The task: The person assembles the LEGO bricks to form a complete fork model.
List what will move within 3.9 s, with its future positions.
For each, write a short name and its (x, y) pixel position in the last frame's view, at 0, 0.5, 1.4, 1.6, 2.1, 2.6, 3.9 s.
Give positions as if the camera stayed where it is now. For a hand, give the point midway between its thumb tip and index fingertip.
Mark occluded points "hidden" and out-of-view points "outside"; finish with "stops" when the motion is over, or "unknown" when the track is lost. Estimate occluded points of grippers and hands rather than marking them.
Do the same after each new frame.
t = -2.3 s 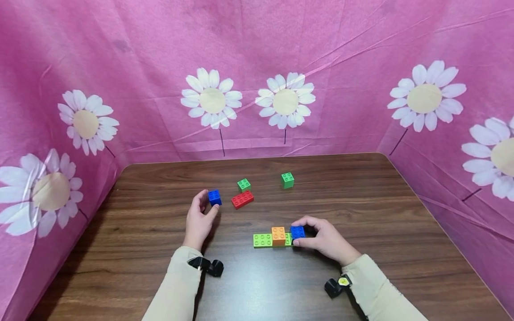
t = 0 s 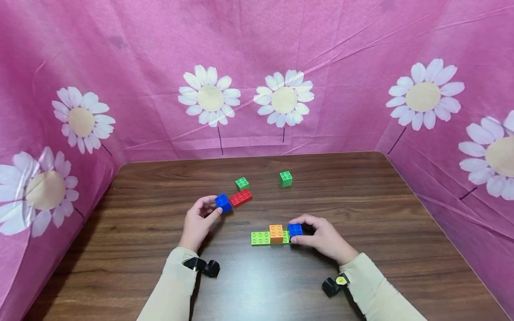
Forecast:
blue square brick: (223, 203) (234, 211) (249, 223) (252, 225) (256, 227) stops
left hand: (223, 205) (233, 212) (250, 224) (253, 226) (256, 229) (258, 229) (266, 229)

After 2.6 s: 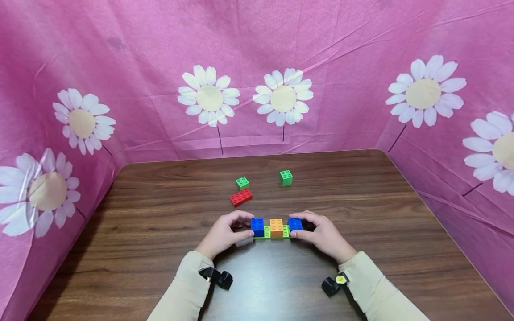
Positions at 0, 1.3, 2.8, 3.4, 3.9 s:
right hand: (295, 226) (295, 227) (297, 226) (304, 218) (304, 216)

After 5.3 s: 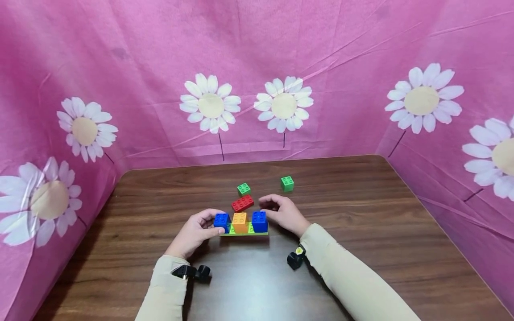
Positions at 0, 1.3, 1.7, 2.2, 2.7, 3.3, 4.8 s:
red rectangular brick: (243, 203) (243, 204) (243, 203) (248, 206) (256, 209) (269, 217) (279, 233)
right hand: (266, 208) (250, 202) (252, 202) (259, 206) (268, 210) (277, 218) (291, 236)

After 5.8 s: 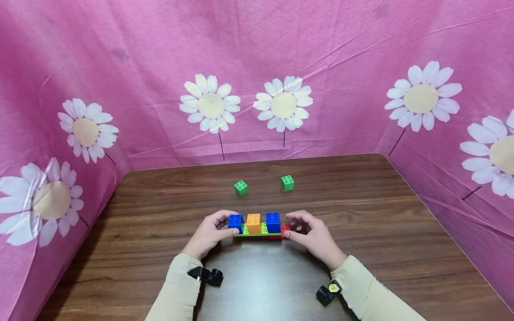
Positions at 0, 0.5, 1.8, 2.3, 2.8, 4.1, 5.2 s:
blue square brick: (236, 223) (247, 224) (261, 223) (260, 223) (260, 224) (261, 224) (258, 221)
lime plate with orange and blue bricks: (254, 226) (266, 227) (279, 226) stops
left hand: (244, 226) (255, 228) (265, 224) (270, 226) (270, 229) (271, 231) (267, 227)
right hand: (291, 227) (290, 228) (301, 227) (295, 226) (295, 228) (294, 232) (297, 229)

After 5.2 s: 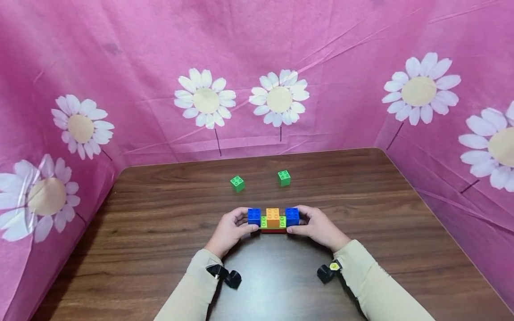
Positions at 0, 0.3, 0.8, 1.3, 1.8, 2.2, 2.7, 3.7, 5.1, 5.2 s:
blue square brick: (254, 217) (252, 214) (248, 211) (243, 210) (243, 209) (244, 209) (244, 209) (231, 202) stops
lime plate with orange and blue bricks: (273, 219) (270, 216) (267, 212) (261, 209) (262, 209) (262, 209) (262, 209) (248, 198) stops
red rectangular brick: (273, 231) (272, 227) (270, 224) (265, 221) (266, 221) (266, 222) (266, 222) (253, 209) stops
green square brick: (284, 177) (284, 177) (284, 177) (284, 177) (284, 177) (284, 177) (283, 179) (281, 196) (272, 223) (272, 224)
left hand: (262, 223) (259, 219) (256, 216) (251, 215) (251, 215) (252, 214) (252, 214) (239, 206) stops
right hand: (292, 224) (297, 221) (296, 208) (295, 194) (295, 181) (292, 177) (290, 178) (288, 196) (278, 225) (279, 222)

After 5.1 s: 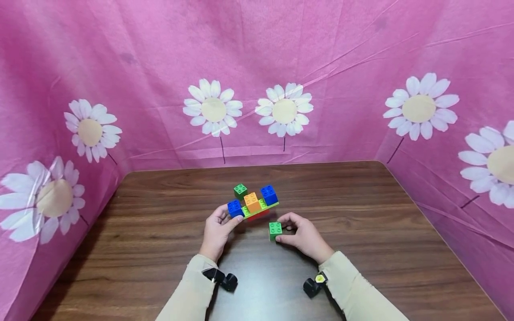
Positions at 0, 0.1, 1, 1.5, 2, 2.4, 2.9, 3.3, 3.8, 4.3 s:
blue square brick: (235, 209) (236, 209) (258, 212) (258, 214) stops
lime plate with orange and blue bricks: (252, 204) (252, 204) (277, 216) stops
red rectangular brick: (257, 216) (257, 216) (276, 229) stops
left hand: (243, 213) (244, 213) (265, 214) (265, 219) (264, 221) (271, 224) (271, 224) (266, 225) (246, 207) (239, 192)
right hand: (281, 233) (282, 230) (293, 218) (291, 218) (291, 221) stops

